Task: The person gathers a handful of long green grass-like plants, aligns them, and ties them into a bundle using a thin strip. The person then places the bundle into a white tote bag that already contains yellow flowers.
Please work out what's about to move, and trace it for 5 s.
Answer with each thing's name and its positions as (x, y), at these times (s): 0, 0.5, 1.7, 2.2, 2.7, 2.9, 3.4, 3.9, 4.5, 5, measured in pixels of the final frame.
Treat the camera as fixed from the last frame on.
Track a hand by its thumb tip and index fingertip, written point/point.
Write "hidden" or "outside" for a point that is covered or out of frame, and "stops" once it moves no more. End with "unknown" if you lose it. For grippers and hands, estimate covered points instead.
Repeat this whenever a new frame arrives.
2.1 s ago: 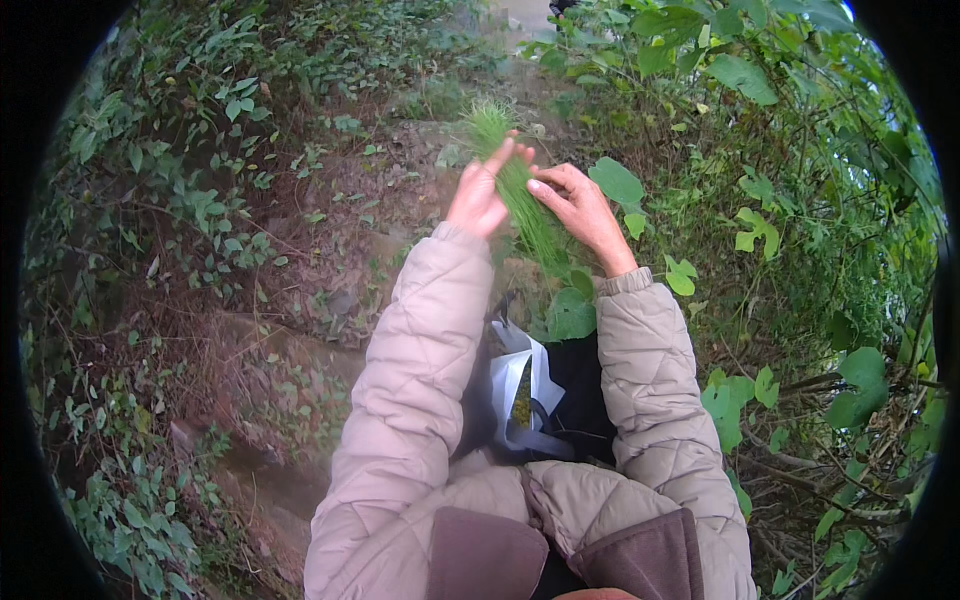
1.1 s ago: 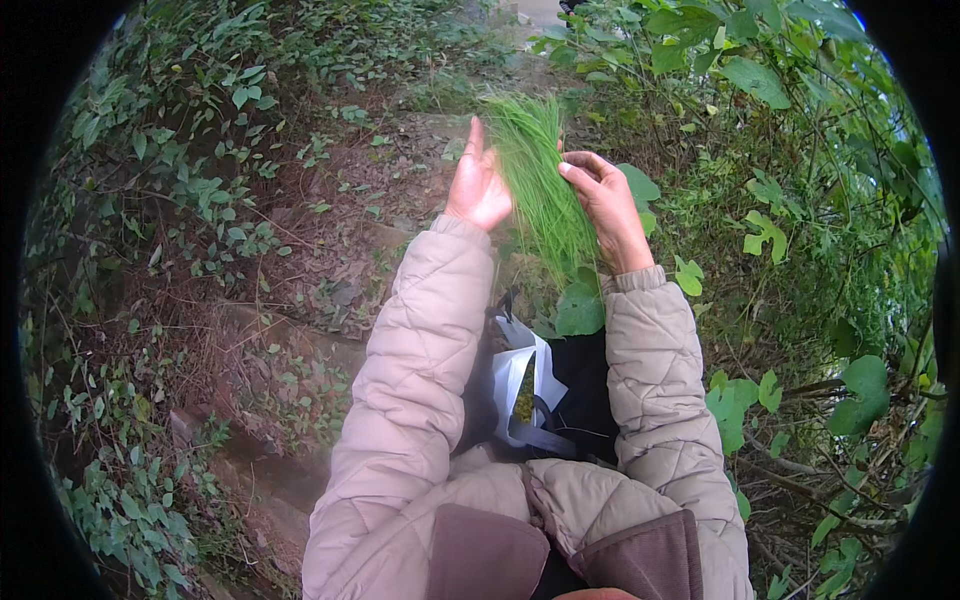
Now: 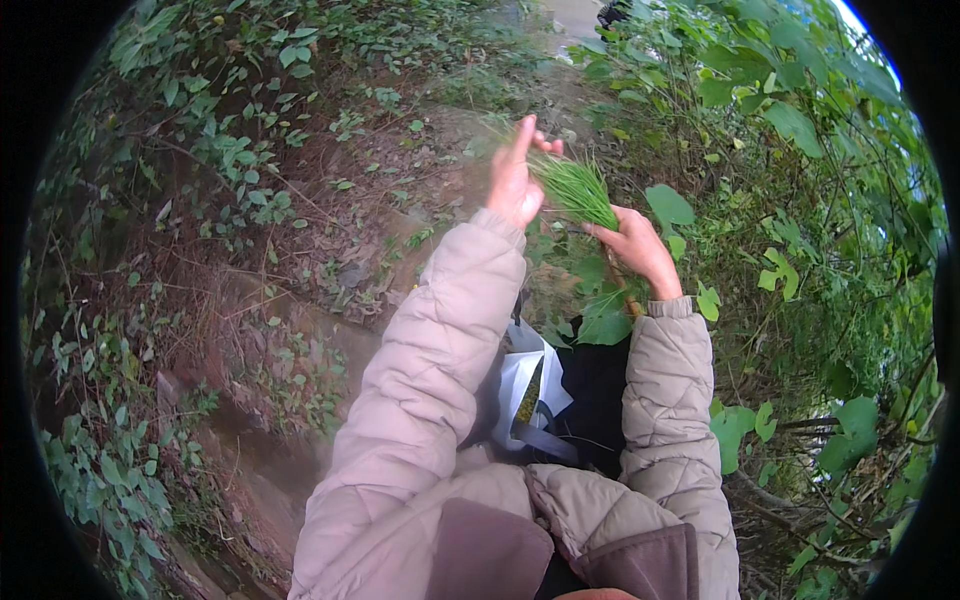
bunch of long green grass: (590, 202) (602, 221) (586, 176) (536, 164) (562, 179) (572, 176) (548, 141) (457, 166) (447, 163) (452, 170)
left hand: (526, 122)/(536, 129) (474, 122)/(486, 135) (519, 128)/(566, 143) (537, 126)/(542, 130) (570, 142)/(564, 146) (571, 148)/(563, 142) (558, 136)/(573, 131) (400, 119)/(404, 137) (414, 111)/(421, 132) (405, 113)/(413, 133)
right hand: (586, 228)/(586, 214) (589, 240)/(588, 237) (570, 187)/(586, 178) (558, 214)/(596, 147) (546, 201)/(562, 147) (562, 185)/(553, 168) (549, 157)/(563, 145) (551, 178)/(554, 200) (599, 158)/(609, 166) (641, 158)/(640, 172)

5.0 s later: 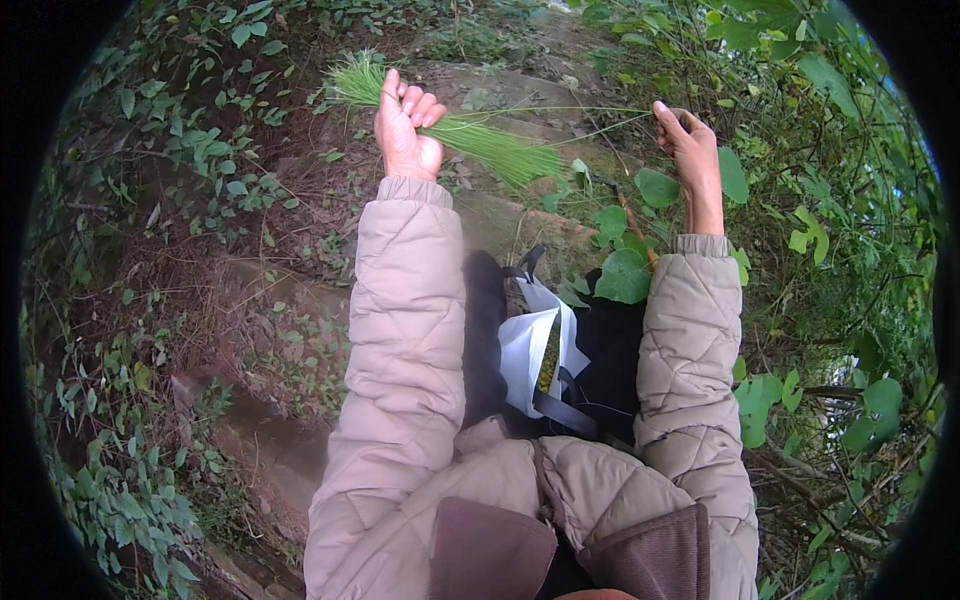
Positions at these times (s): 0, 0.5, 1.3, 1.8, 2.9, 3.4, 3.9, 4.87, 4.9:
bunch of long green grass: (446, 127) (507, 143) (511, 147) (494, 150) (446, 140) (404, 148) (445, 135) (533, 143) (533, 144)
left hand: (385, 73)/(397, 92) (518, 82)/(525, 97) (518, 89)/(521, 109) (504, 92)/(501, 103) (418, 78)/(429, 90) (388, 89)/(393, 109) (416, 79)/(431, 100) (513, 92)/(539, 104) (514, 93)/(538, 104)
right hand: (657, 103)/(656, 119) (644, 102)/(642, 106) (599, 138)/(593, 141) (673, 104)/(662, 101) (532, 170)/(529, 158) (609, 211)/(613, 203) (492, 108)/(486, 83) (552, 141)/(552, 129) (554, 140)/(553, 129)

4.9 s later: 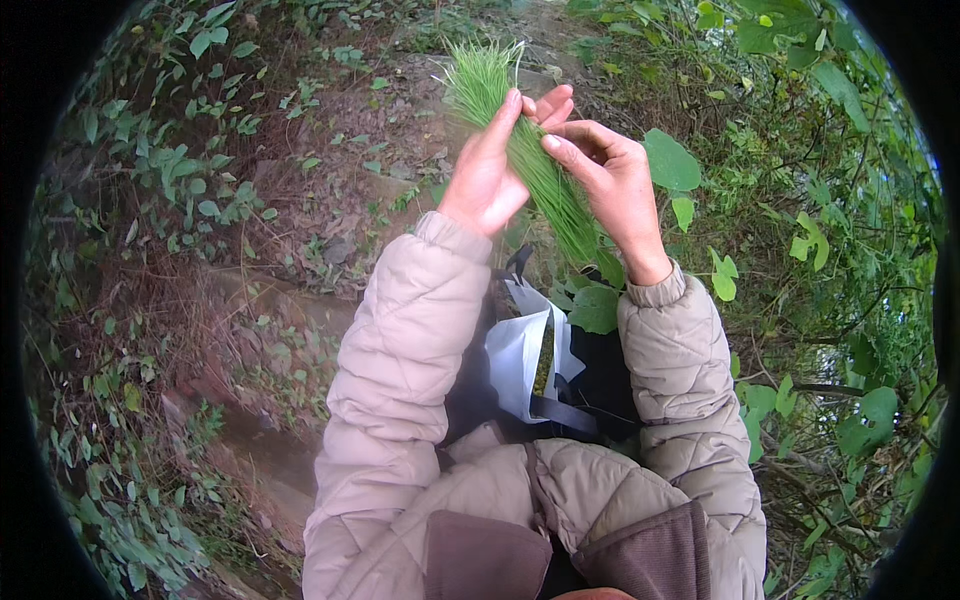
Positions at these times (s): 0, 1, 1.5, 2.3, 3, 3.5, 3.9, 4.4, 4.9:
bunch of long green grass: (525, 150) (528, 160) (538, 170) (546, 170) (542, 169) (539, 169) (536, 169) (542, 161) (558, 161)
left hand: (504, 94)/(530, 107) (496, 94)/(518, 106) (522, 101)/(562, 108) (534, 103)/(574, 102) (537, 118)/(551, 115) (540, 118)/(548, 116) (534, 110)/(538, 113) (529, 110)/(547, 107) (550, 129)/(560, 112)
right hand: (548, 145)/(547, 132) (611, 114)/(604, 118) (585, 121)/(582, 106) (551, 157)/(553, 149) (578, 145)/(572, 126) (582, 141)/(573, 126) (584, 137)/(572, 128) (537, 162)/(548, 141) (572, 143)/(569, 135)

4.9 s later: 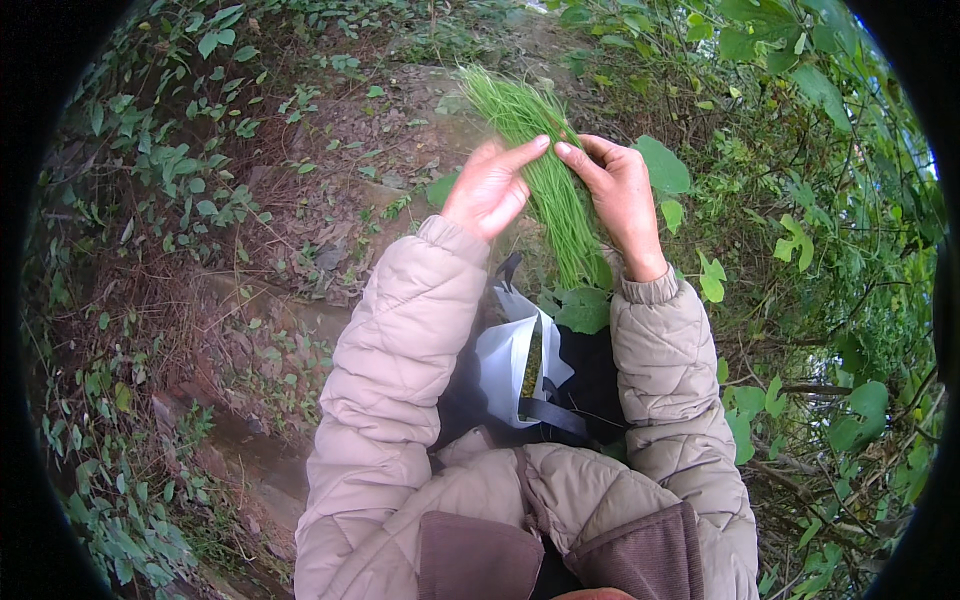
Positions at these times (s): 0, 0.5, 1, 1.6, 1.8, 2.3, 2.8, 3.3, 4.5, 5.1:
bunch of long green grass: (546, 168) (546, 170) (533, 164) (538, 168) (540, 171) (537, 173) (539, 172) (548, 187) (411, 157) (388, 155)
right hand: (559, 150)/(557, 143) (562, 151)/(567, 147) (549, 163)/(551, 131) (553, 151)/(554, 146) (554, 152)/(553, 144) (551, 157)/(556, 144) (560, 148)/(564, 137) (577, 134)/(575, 131) (661, 120)/(671, 101) (593, 193)/(597, 191)

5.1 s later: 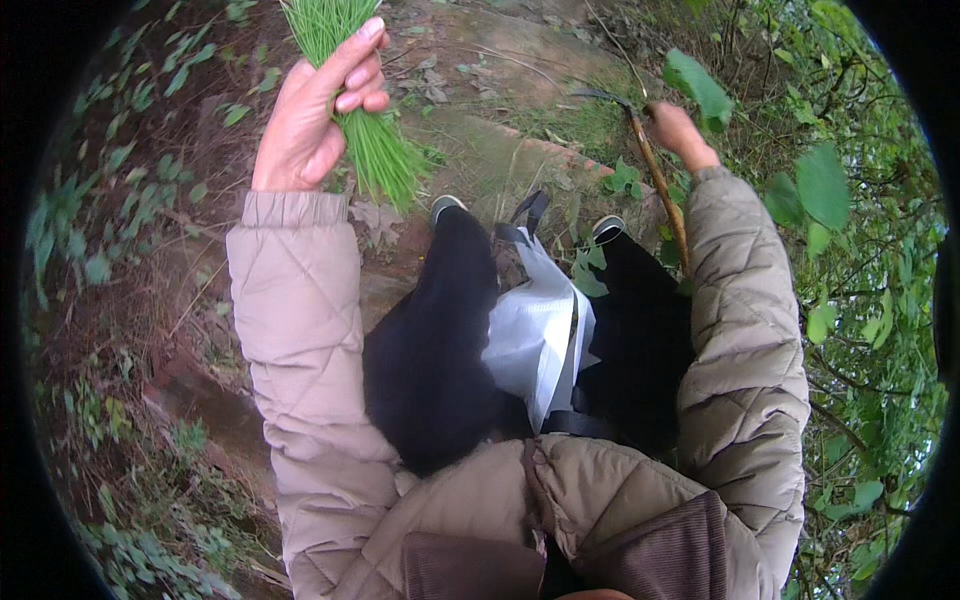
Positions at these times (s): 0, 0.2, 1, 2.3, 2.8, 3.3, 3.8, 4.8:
bunch of long green grass: (354, 93) (433, 105) (480, 161) (450, 171) (449, 186) (488, 234) (463, 196) (465, 201)
left hand: (370, 30)/(387, 44) (462, 77)/(449, 96) (507, 155)/(508, 164) (462, 153)/(471, 161) (461, 177)/(462, 182) (515, 213)/(506, 222) (482, 170)/(495, 175) (483, 171)/(473, 190)
right hand: (640, 123)/(643, 121) (628, 135)/(629, 126) (620, 149)/(625, 146) (554, 222)/(552, 232) (570, 150)/(567, 147) (558, 161)/(539, 166) (545, 171)/(528, 144) (537, 139)/(546, 138)

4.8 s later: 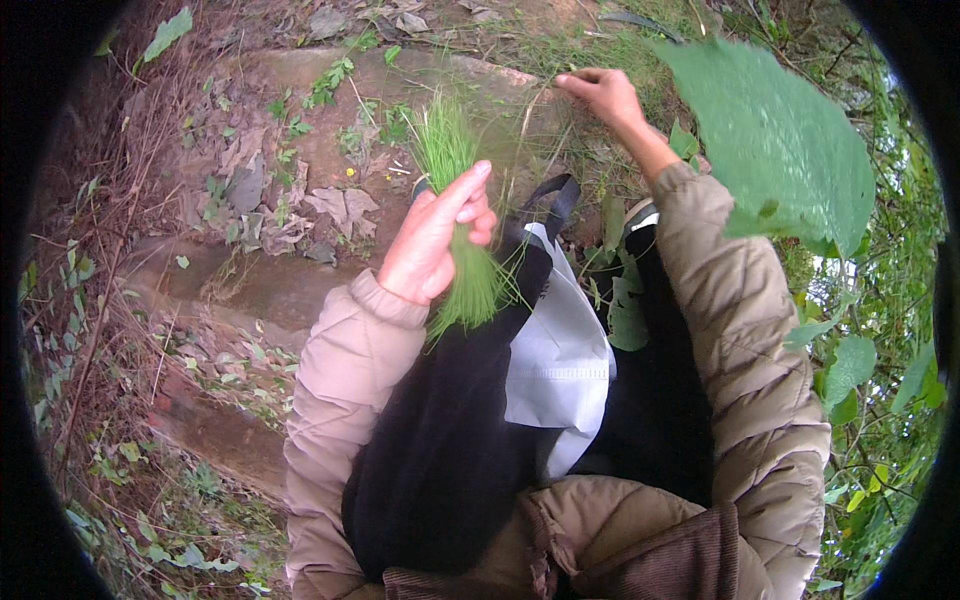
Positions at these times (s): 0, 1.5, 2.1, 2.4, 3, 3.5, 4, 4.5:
bunch of long green grass: (458, 217) (436, 207) (391, 214) (391, 213) (230, 241) (297, 211) (330, 217) (376, 212)
left hand: (483, 166)/(469, 197) (417, 141)/(450, 134) (364, 139)/(402, 136) (384, 148)/(424, 162) (184, 195)/(212, 183) (297, 167)/(324, 166) (325, 163)/(356, 163) (373, 152)/(409, 142)
right hand: (559, 82)/(571, 78) (473, 207)/(460, 205) (490, 243)/(479, 242) (484, 188)/(473, 190) (635, 96)/(635, 84) (524, 160)/(511, 132) (548, 119)/(548, 112) (524, 123)/(518, 124)

